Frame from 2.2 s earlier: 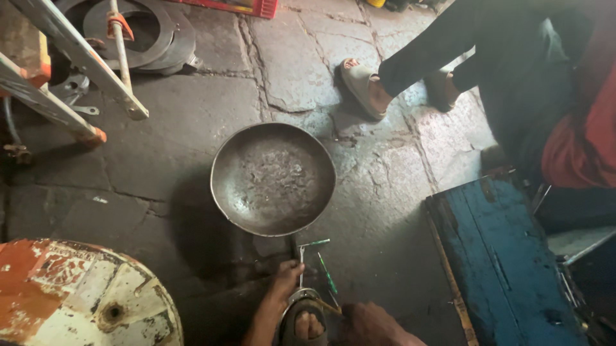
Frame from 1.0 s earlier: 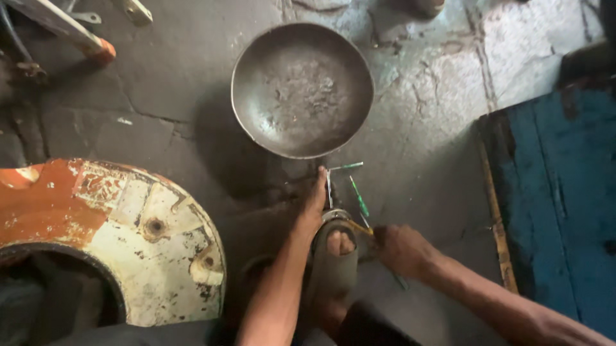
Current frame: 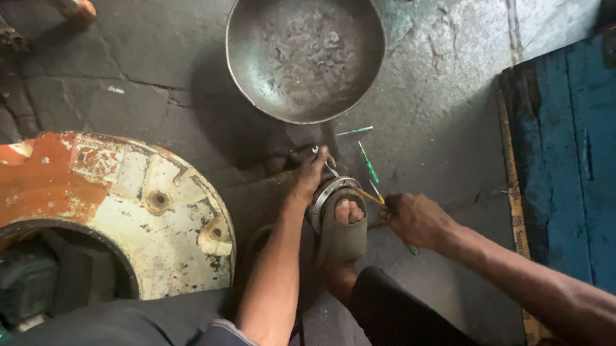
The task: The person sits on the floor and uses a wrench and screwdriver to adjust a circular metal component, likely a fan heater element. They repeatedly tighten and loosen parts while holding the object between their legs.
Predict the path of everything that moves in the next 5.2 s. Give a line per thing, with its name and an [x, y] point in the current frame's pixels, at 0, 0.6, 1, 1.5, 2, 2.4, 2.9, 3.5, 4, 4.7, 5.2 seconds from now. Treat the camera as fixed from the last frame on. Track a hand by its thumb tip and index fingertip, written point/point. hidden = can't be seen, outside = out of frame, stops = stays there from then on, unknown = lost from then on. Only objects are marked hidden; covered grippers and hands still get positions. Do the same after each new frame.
small silver wrench: [326, 163] [319, 170] [316, 176] [311, 182] [307, 178] [311, 169] [308, 170] [301, 179] [319, 159] [333, 154] [334, 154]
yellow-shaft screwdriver with green handle: [384, 204] [381, 204] [382, 205] [380, 204] [382, 207] [377, 195] [384, 191] [377, 199] [386, 201] stops
left hand: [324, 147]/[332, 164] [313, 159]/[330, 170] [309, 168]/[320, 174] [309, 177]/[320, 179] [294, 177]/[309, 178] [298, 163]/[314, 163] [298, 163]/[315, 166] [285, 173]/[296, 170] [326, 156]/[326, 160] [340, 150]/[333, 154] [343, 146]/[336, 148]
right hand: [383, 211]/[387, 210] [380, 208]/[388, 215] [382, 210]/[386, 212] [376, 218]/[384, 212] [382, 210]/[388, 213] [380, 200]/[384, 202] [388, 195]/[392, 197] [386, 204]/[390, 204] [398, 208]/[391, 202] [396, 213]/[389, 204] [398, 212]/[391, 208]

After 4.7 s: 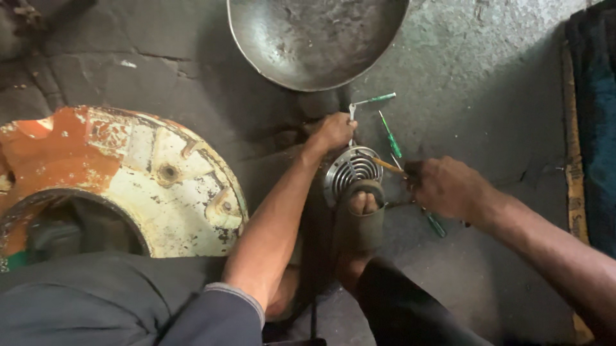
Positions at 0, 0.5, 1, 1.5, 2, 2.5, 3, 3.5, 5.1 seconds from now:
small silver wrench: [351, 124] [353, 124] [346, 125] [346, 125] [342, 125] [341, 128] [339, 130] [337, 132] hidden
yellow-shaft screwdriver with green handle: [403, 173] [404, 174] [403, 174] [404, 174] [403, 175] [403, 175] [403, 176] [403, 178] [414, 223]
left hand: [358, 119]/[352, 124] [363, 115]/[355, 118] [353, 118]/[351, 129] [335, 109]/[348, 116] [323, 105]/[346, 118] [315, 105]/[343, 120] [309, 107]/[325, 117] [306, 110]/[319, 116] [315, 15]/[315, 17]
right hand: [414, 187]/[407, 177] [415, 186]/[409, 181] [418, 188]/[411, 182] [412, 187]/[408, 177] [400, 183]/[407, 182] [400, 181]/[405, 182] [403, 184]/[409, 180] [403, 187]/[412, 189] [404, 246]/[395, 241]

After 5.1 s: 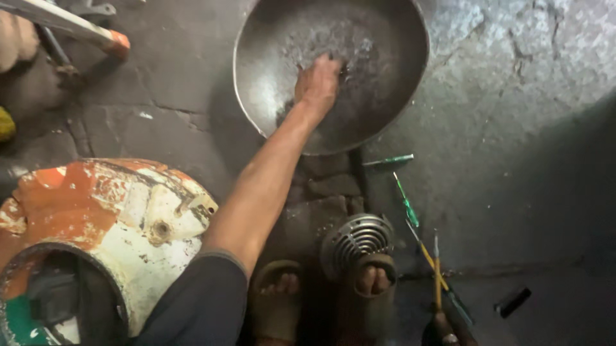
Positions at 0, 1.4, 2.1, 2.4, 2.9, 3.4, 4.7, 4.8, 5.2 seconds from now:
round metal horn with grille: [358, 245] [360, 245] [368, 241] [367, 241] [378, 246] stops
small silver wrench: hidden [318, 215] [329, 209] [330, 210] [309, 228] [308, 237] [388, 298] [384, 291] [294, 234]
yellow-shaft screwdriver with green handle: [438, 293] [396, 297] [401, 281] [397, 280] [405, 283] [390, 279] [431, 264] [432, 266] [436, 280]
left hand: [335, 66]/[336, 67] [338, 230]/[342, 224] [347, 226]/[350, 221] [347, 228]/[354, 218] [331, 235]/[334, 233] [323, 237]/[322, 236] [388, 310]/[389, 291] [386, 300]/[384, 277] [311, 234]/[310, 234]
right hand: [425, 321]/[415, 311] [409, 328]/[413, 304] [417, 295]/[417, 300] [405, 293]/[417, 290] [411, 297]/[421, 288] [398, 295]/[403, 289] [420, 277]/[418, 289] [419, 277]/[419, 288] [423, 288]/[418, 294]

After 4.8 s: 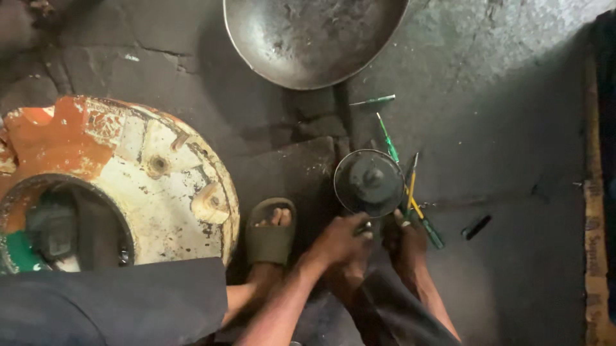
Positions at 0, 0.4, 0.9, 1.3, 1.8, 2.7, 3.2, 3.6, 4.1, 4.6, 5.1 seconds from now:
small silver wrench: [367, 226] [284, 180] [307, 158] [382, 156] [382, 158] [379, 158] [377, 153] stops
yellow-shaft screwdriver with green handle: [409, 202] [413, 212] [431, 240] [421, 254] [424, 258] stops
left hand: [369, 233]/[367, 214] [299, 179]/[299, 179] [322, 163]/[318, 155] [375, 163]/[388, 153] [372, 159]/[380, 156] [375, 164]/[389, 148] [374, 166]/[380, 156] [373, 167]/[382, 156] [373, 165]/[383, 157] [371, 163]/[389, 154] [374, 164]/[385, 157]
right hand: [398, 213]/[397, 222] [401, 220]/[397, 226] [426, 258]/[431, 249] [418, 273]/[426, 263] [420, 279]/[431, 265] [418, 280]/[426, 269] stops

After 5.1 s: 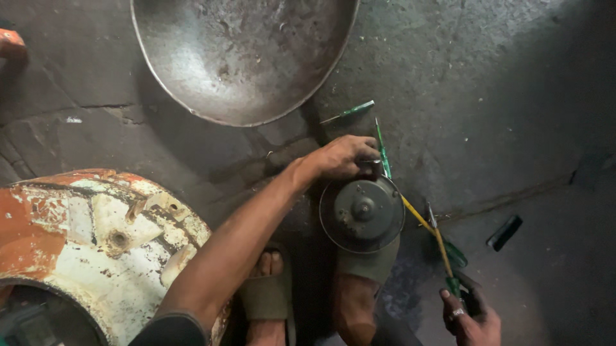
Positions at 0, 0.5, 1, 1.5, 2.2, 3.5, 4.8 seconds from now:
round metal horn with grille: [362, 211] [362, 212] [362, 211] [362, 211] [362, 211] [356, 197] [308, 220]
yellow-shaft screwdriver with green handle: [448, 269] [448, 268] [446, 268] [446, 267] [446, 267] [419, 233] [414, 235]
left hand: [370, 174]/[381, 164] [369, 172]/[382, 163] [367, 175]/[380, 162] [369, 177]/[382, 155] [368, 175]/[382, 159] [403, 209]/[398, 172] [354, 194]/[342, 190]
right hand: [445, 293]/[451, 278] [445, 293]/[454, 277] [443, 293]/[452, 279] [443, 293]/[451, 278] [443, 292]/[451, 276] [415, 247]/[416, 240] [411, 257]/[411, 244]

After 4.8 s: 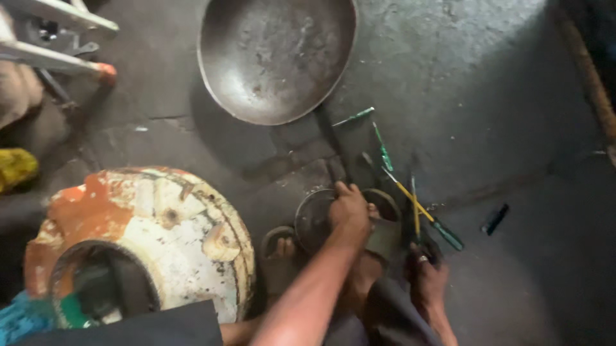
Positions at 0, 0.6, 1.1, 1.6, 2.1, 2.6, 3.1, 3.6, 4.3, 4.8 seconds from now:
round metal horn with grille: [322, 219] [285, 214] [325, 190] [357, 186] [362, 185] [362, 185] [361, 184] [363, 185] [364, 184] [367, 181]
yellow-shaft screwdriver with green handle: [418, 231] [423, 235] [423, 233] [428, 229] [405, 230] [410, 231] [411, 231] [415, 228] [421, 220] [427, 212]
left hand: [362, 195]/[352, 192] [291, 197]/[273, 187] [311, 173]/[304, 164] [362, 178]/[347, 153] [363, 190]/[351, 168] [368, 187]/[354, 168] [366, 185]/[355, 171] [370, 184]/[355, 173] [371, 186]/[357, 171] [373, 184]/[358, 166]
right hand: [416, 250]/[416, 240] [418, 250]/[419, 242] [421, 255]/[425, 239] [443, 258]/[441, 236] [424, 257]/[420, 230] [421, 250]/[426, 232] [419, 251]/[425, 232] [429, 250]/[429, 231] [443, 245]/[422, 216] [446, 226]/[440, 229]

